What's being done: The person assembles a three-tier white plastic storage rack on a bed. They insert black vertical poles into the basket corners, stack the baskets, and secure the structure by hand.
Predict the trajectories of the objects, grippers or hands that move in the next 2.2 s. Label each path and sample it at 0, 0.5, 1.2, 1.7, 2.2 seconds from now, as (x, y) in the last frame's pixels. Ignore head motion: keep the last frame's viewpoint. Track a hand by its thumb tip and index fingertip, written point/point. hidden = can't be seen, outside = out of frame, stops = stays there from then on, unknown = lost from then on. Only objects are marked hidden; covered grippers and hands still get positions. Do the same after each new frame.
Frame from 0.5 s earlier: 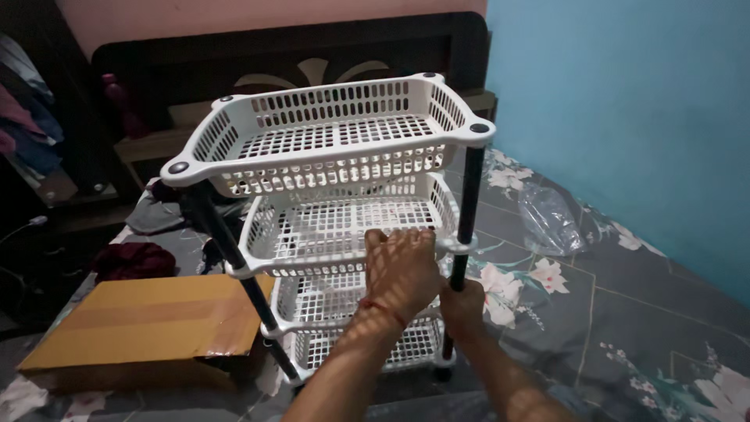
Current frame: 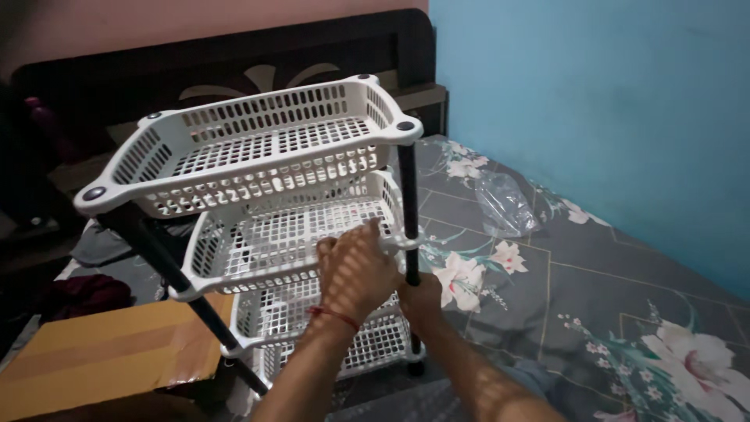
white plastic basket rack with black poles: (293, 229) (295, 231) (311, 212) (308, 223) (312, 225)
left hand: (394, 250)/(371, 230) (426, 236)/(406, 238) (325, 250)/(322, 240) (316, 239)/(305, 245) (304, 245)/(294, 246)
right hand: (396, 277)/(402, 296) (395, 284)/(395, 278) (330, 323)/(339, 307) (389, 280)/(428, 253) (400, 249)/(396, 250)

